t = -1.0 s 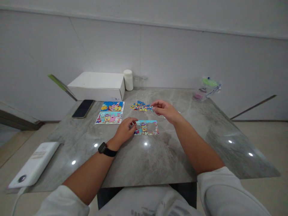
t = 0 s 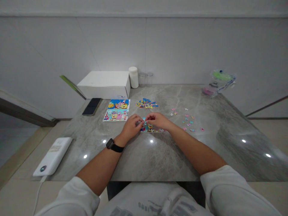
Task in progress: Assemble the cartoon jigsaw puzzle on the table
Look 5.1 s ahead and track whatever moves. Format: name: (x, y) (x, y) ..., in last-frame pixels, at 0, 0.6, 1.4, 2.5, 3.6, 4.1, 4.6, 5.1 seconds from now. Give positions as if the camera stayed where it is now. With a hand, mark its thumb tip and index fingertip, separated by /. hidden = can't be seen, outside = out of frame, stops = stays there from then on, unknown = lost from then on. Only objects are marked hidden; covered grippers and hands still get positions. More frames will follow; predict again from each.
left hand: (143, 122)/(143, 123) (143, 123)/(143, 124) (143, 127)/(142, 125) (143, 130)/(141, 125) stops

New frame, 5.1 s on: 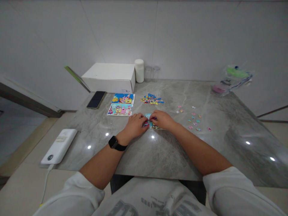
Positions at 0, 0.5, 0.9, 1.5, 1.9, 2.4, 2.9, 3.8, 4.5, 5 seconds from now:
magenta jigsaw piece: (210, 128) (210, 128) (210, 128) (210, 128) (210, 128) (210, 128) (211, 129) (200, 119) (193, 117) (192, 117)
left hand: (148, 127)/(148, 122) (147, 127)/(148, 121) (144, 121)/(145, 116) (140, 115)/(144, 110) (143, 116)/(144, 111) (145, 116)/(145, 111) stops
right hand: (152, 120)/(150, 121) (179, 110)/(176, 110) (192, 114)/(189, 113) (207, 111)/(206, 106) (214, 111)/(214, 106) (215, 114)/(214, 111) (210, 130)/(210, 129) (200, 121)/(198, 120) (193, 119)/(192, 118) (192, 119)/(189, 118)

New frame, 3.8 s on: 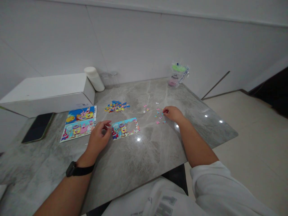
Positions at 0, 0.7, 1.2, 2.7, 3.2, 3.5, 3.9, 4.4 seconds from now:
magenta jigsaw piece: (164, 112) (158, 113) (156, 113) (165, 108) stops
right hand: (165, 114)/(163, 114) (159, 114)/(158, 113) (157, 115)/(155, 114) (167, 110)/(165, 109) stops

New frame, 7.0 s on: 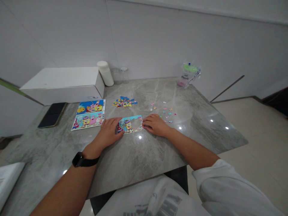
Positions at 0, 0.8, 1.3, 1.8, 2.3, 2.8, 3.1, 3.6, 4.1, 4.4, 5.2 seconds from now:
small pink-and-white jigsaw piece: hidden hidden hidden hidden hidden hidden hidden hidden (167, 116) (166, 112) (165, 111)
left hand: (122, 131)/(122, 119) (122, 127)/(122, 118) stops
right hand: (144, 128)/(142, 126) (144, 128)/(142, 126) (145, 127)/(143, 127) (149, 123)/(145, 123) (184, 102)/(183, 101) (177, 110)/(176, 110) (175, 115)/(173, 116) (171, 116)/(168, 116) (169, 119)/(168, 119) (166, 115)/(165, 114) (164, 112)/(165, 112)

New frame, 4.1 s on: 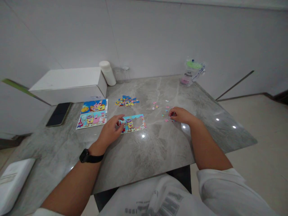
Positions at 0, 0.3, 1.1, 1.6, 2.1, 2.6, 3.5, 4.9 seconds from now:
small pink-and-white jigsaw piece: (170, 115) (168, 111) (167, 109) (166, 112) (158, 123) (154, 120) (155, 121) hidden
small pastel jigsaw piece: hidden hidden hidden hidden hidden hidden (173, 107) (137, 114)
left hand: (123, 124)/(124, 116) (123, 124)/(125, 116) (123, 124)/(125, 116) (124, 125)/(126, 117) (124, 125)/(126, 118) (125, 125)/(127, 118) (125, 125)/(127, 118) (128, 129)/(131, 123)
right hand: (171, 118)/(170, 118) (169, 114)/(167, 113) (166, 111)/(167, 111) (165, 113)/(167, 112) (158, 123)/(158, 124) (155, 120)/(155, 121) (175, 108)/(173, 107) (137, 115)/(137, 113)

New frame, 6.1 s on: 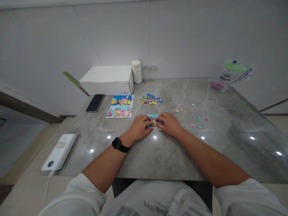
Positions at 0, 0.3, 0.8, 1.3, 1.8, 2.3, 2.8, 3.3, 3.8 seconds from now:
left hand: (152, 129)/(154, 125) (152, 129)/(154, 125) (152, 129)/(154, 125) (153, 129)/(154, 125) (152, 129)/(154, 126) (152, 129)/(154, 125) (152, 129)/(154, 125) (152, 125)/(154, 123) (150, 122)/(153, 120)
right hand: (157, 123)/(156, 121) (157, 123)/(155, 121) (157, 123)/(155, 121) (158, 122)/(156, 121) (158, 123)/(155, 122) (162, 120)/(158, 120) stops

